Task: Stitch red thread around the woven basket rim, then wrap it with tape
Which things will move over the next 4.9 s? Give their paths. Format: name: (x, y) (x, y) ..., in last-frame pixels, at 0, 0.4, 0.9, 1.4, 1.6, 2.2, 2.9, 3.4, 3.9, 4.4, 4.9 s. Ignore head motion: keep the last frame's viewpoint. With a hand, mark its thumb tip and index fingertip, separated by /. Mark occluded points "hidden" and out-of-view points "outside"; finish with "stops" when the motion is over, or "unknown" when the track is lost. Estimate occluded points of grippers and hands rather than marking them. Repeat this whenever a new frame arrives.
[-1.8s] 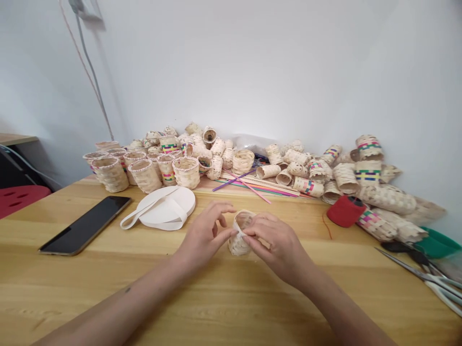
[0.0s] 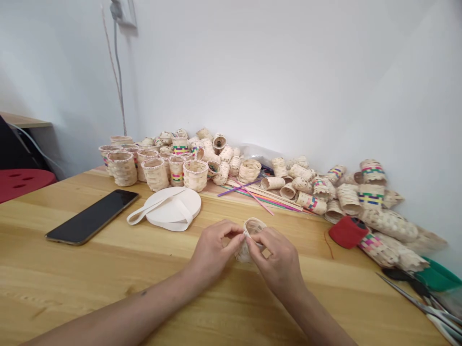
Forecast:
small woven basket: (250, 240) (251, 240) (249, 243) (246, 248) (241, 255) (245, 251) (258, 241) stops
strip of white tape: (245, 231) (243, 229) (238, 218) (242, 220) (239, 221) (238, 217) (242, 218) (249, 222) (248, 229) (251, 229) (252, 231)
left hand: (243, 236)/(246, 238) (238, 232)/(240, 236) (228, 216)/(226, 218) (225, 207)/(222, 213) (222, 201)/(221, 206) (220, 202)/(218, 208) (231, 219)/(224, 227) (244, 236)/(237, 245) (250, 242)/(246, 252) (253, 241)/(255, 249) (255, 251)/(269, 254)
right hand: (251, 238)/(250, 248) (251, 236)/(247, 240) (251, 240)/(249, 248) (249, 257)/(246, 262) (245, 270)/(244, 277) (251, 260)/(245, 261) (261, 237)/(255, 238) (260, 236)/(257, 242) (257, 239)/(256, 247) (264, 241)/(258, 250) (260, 243)/(257, 247)

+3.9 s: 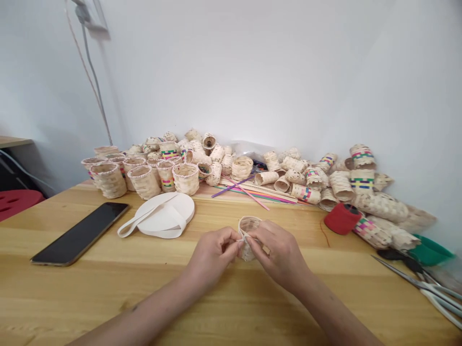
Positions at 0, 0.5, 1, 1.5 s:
left hand: (243, 242)/(241, 252) (246, 240)/(249, 248) (248, 250)/(263, 251) (233, 232)/(242, 230)

